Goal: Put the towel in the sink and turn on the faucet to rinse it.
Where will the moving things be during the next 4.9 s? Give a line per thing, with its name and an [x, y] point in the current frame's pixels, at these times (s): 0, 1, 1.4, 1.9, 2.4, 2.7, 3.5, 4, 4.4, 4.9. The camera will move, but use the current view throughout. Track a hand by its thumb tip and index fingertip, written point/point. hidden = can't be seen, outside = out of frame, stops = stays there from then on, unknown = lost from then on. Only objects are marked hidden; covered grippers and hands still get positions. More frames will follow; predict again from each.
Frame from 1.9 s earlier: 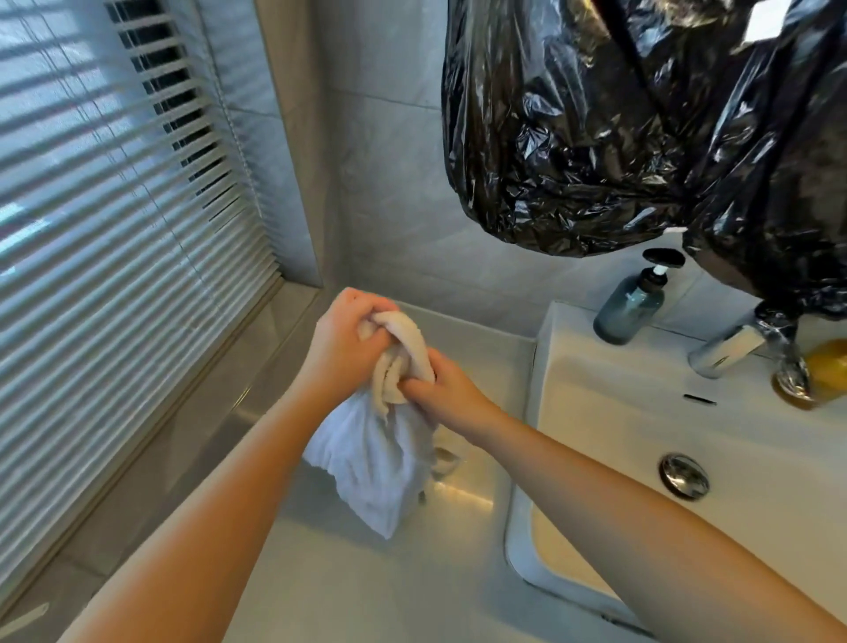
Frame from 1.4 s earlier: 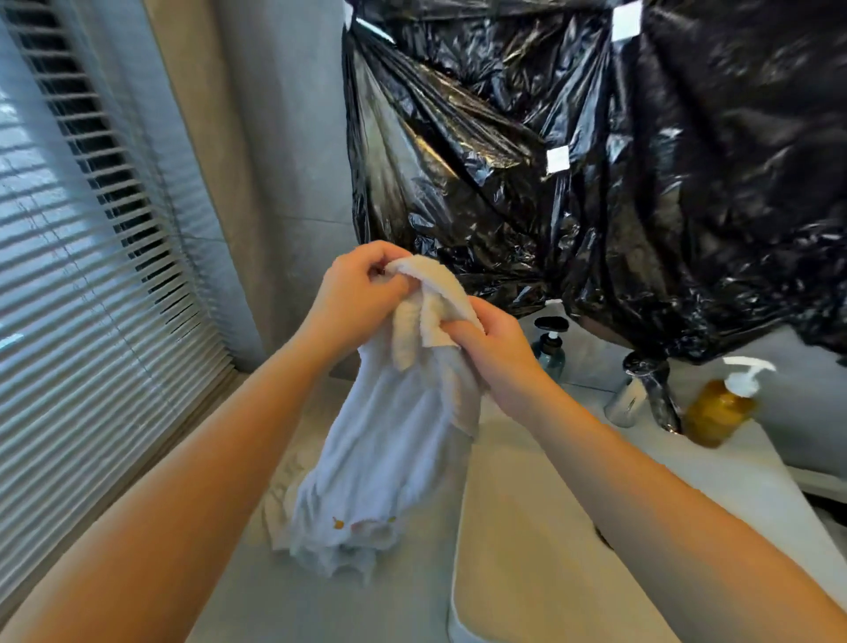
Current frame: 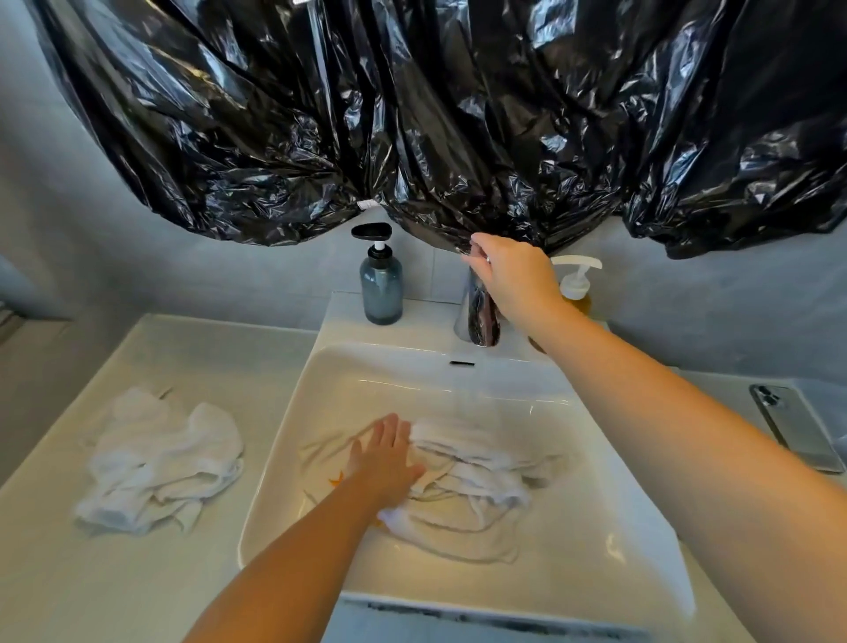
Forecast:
white towel with orange logo: [443, 484] [436, 488] [459, 481] [448, 487] [449, 481] [446, 484] [449, 472] [468, 441] [459, 469] [473, 479]
left hand: [419, 459]/[403, 417] [433, 418]/[414, 424] [475, 413]/[463, 401] [453, 444]/[446, 417] [444, 419]/[443, 402] [450, 429]/[442, 395] [443, 402]/[442, 386] [447, 372]/[447, 383] [454, 438]/[446, 411] [458, 419]/[454, 413]
right hand: [468, 252]/[481, 260] [461, 394]/[466, 407] [503, 410]/[504, 428] [484, 419]/[479, 415] [496, 414]/[488, 405] [475, 434]/[482, 400] [481, 405]/[479, 399] [490, 385]/[498, 405] [470, 441]/[484, 423] [486, 433]/[490, 421]

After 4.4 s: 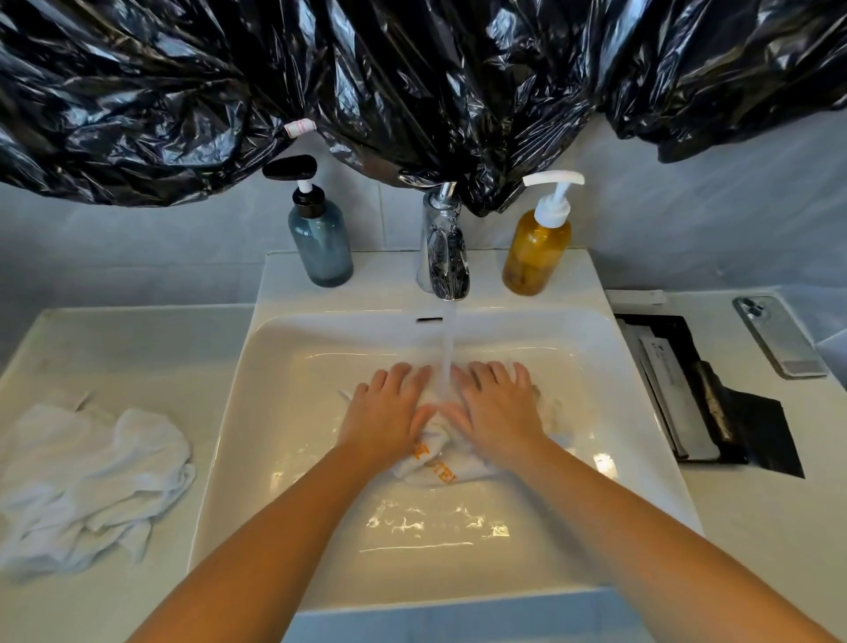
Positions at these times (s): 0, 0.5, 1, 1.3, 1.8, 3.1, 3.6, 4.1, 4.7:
white towel with orange logo: [441, 437] [457, 447] [435, 431] [440, 420] [425, 420] [413, 405] [421, 400] [435, 399] [439, 395]
left hand: [431, 405]/[419, 375] [432, 384]/[427, 377] [395, 362]/[391, 361] [424, 381]/[404, 387] [422, 404]/[411, 388] [420, 372]/[397, 370] [411, 379]/[397, 361] [423, 393]/[416, 369] [428, 399]/[410, 373]
right hand: [449, 405]/[462, 382] [466, 395]/[469, 379] [452, 367]/[451, 365] [457, 374]/[470, 382] [450, 388]/[451, 376] [428, 359]/[437, 369] [430, 375]/[443, 380] [452, 380]/[453, 376] [461, 367]/[473, 374]

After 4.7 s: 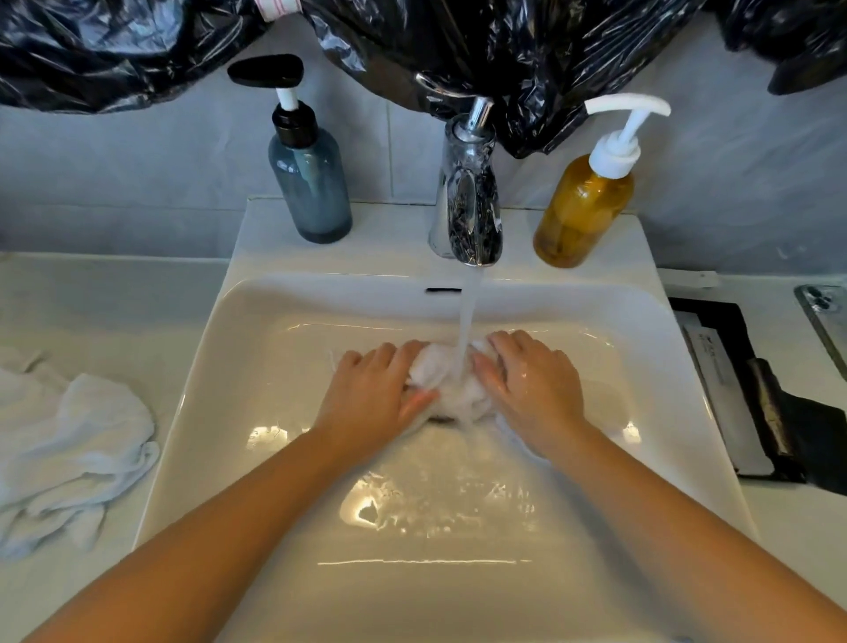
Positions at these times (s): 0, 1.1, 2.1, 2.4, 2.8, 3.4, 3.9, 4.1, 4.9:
white towel with orange logo: [447, 382] [459, 392] [453, 384] [441, 411] [452, 409] [411, 458] [442, 462] [459, 453] [455, 422]
left hand: [434, 386]/[414, 352] [436, 372]/[426, 339] [417, 412]/[411, 368] [416, 405]/[422, 358] [335, 456]/[359, 462] [373, 471]/[315, 413] [382, 289]/[376, 304] [429, 356]/[399, 311] [338, 367]/[364, 334]
right hand: [476, 351]/[489, 359] [478, 379]/[487, 349] [499, 337]/[502, 365] [498, 350]/[509, 371] [581, 330]/[569, 342] [470, 462]/[474, 432] [532, 358]/[536, 375] [573, 362]/[587, 382] [562, 366]/[552, 354]

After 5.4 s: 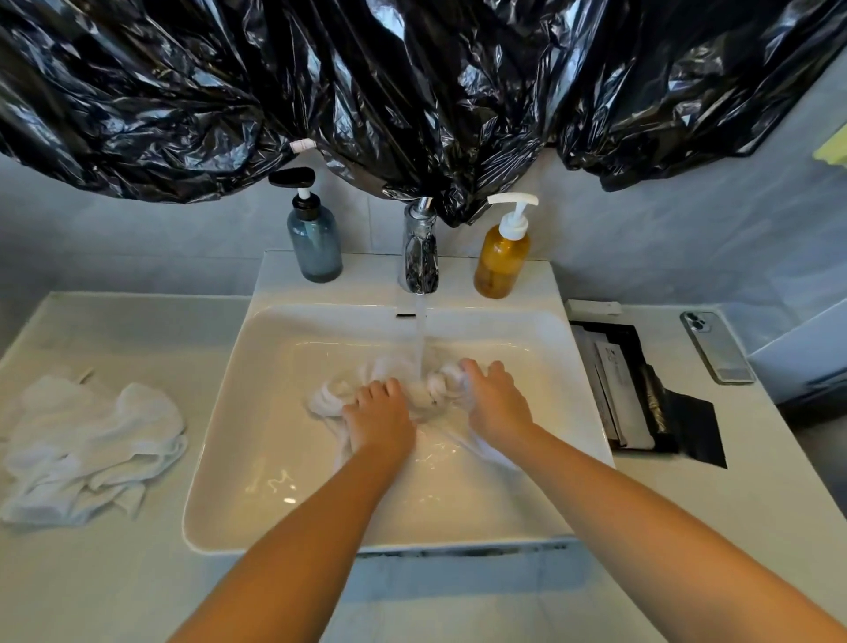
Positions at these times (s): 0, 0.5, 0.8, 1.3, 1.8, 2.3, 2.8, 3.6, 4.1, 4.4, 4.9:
white towel with orange logo: [423, 395] [391, 404] [406, 406] [413, 373] [391, 382] [407, 358] [451, 335] [410, 386] [416, 410] [431, 380] [419, 382]
left hand: [403, 417]/[386, 389] [259, 386]/[255, 373] [395, 429]/[391, 357] [393, 375]/[392, 354] [402, 334]/[403, 328] [432, 199]/[446, 180] [443, 210]/[463, 167] [327, 401]/[317, 393] [381, 423]/[370, 393] [409, 355]/[407, 316] [406, 349]/[411, 341]
right hand: [482, 406]/[463, 365] [512, 395]/[505, 360] [440, 417]/[429, 360] [434, 376]/[441, 352] [427, 370]/[439, 337] [416, 307]/[409, 238] [420, 293]/[431, 219] [460, 394]/[459, 370] [429, 419]/[435, 394] [438, 367]/[436, 320] [431, 365]/[422, 345]

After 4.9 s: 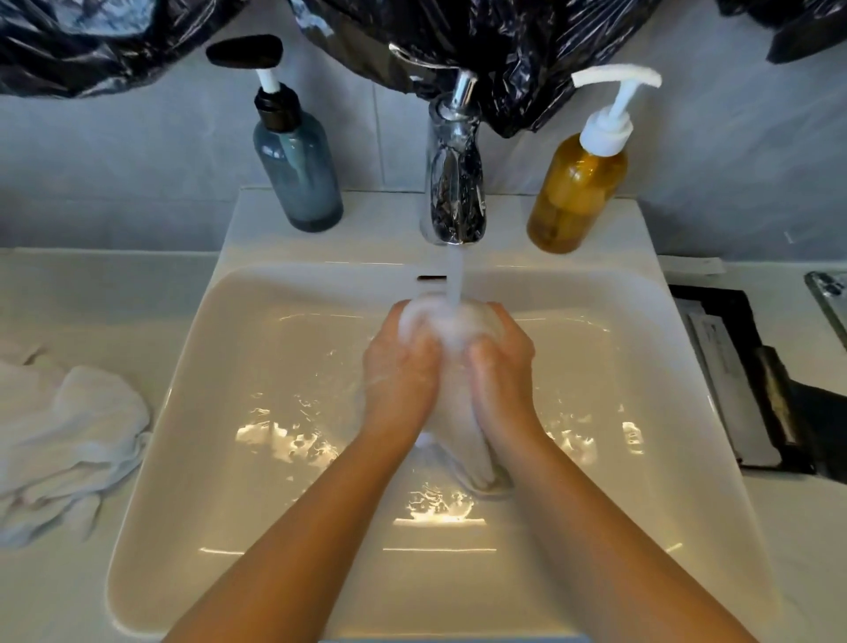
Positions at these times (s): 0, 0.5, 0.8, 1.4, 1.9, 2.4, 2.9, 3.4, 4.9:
white towel with orange logo: [450, 378] [453, 394] [445, 390] [443, 365] [455, 373] [517, 335] [400, 346] [415, 352] [439, 547]
left hand: [431, 330]/[438, 316] [416, 308]/[429, 316] [441, 300]/[438, 314] [413, 388]/[411, 324] [394, 379]/[406, 318] [464, 358]/[461, 287] [338, 362]/[344, 303] [416, 366]/[403, 325] [324, 532]/[348, 458]
right hand: [467, 353]/[455, 322] [455, 313]/[428, 323] [465, 297]/[442, 319] [450, 373]/[461, 320] [494, 383]/[502, 351] [574, 330]/[585, 318] [475, 359]/[479, 328] [428, 368]/[434, 327] [583, 542]/[542, 451]

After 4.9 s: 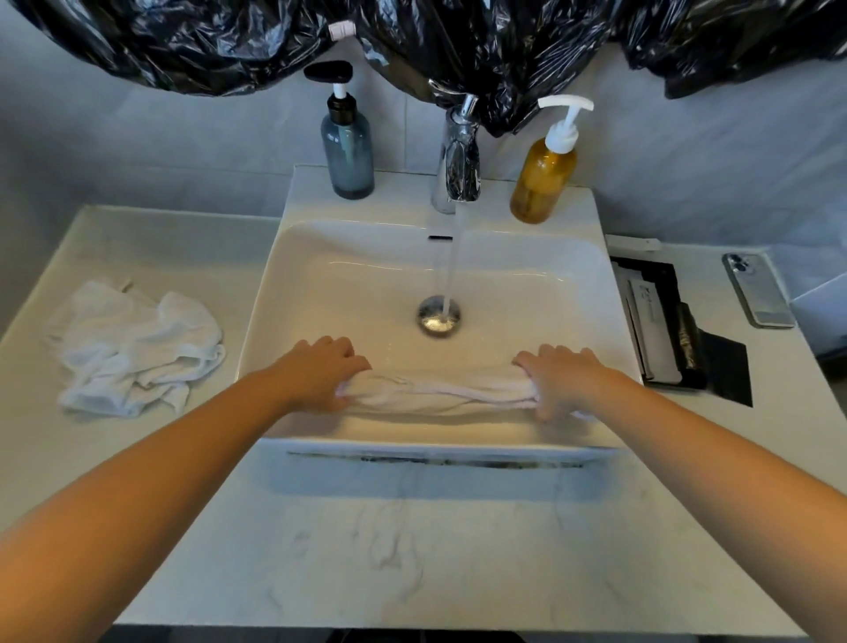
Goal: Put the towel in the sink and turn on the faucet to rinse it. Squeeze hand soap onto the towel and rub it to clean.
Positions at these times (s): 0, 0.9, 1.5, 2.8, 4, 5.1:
amber soap pump bottle: [544, 175] [544, 175] [547, 175] [445, 323] [459, 345] [612, 354]
chrome faucet handle: [467, 106] [459, 125] stops
left hand: [361, 403]/[375, 361] [389, 393]/[386, 360] [384, 388]/[387, 361] [389, 233]/[412, 252] [430, 258]/[445, 276] [571, 260]/[584, 289]
right hand: [537, 415]/[513, 363] [477, 160]/[467, 123] [520, 183]/[571, 157] [428, 355]/[447, 290] [437, 374]/[459, 307] [594, 383]/[606, 319]

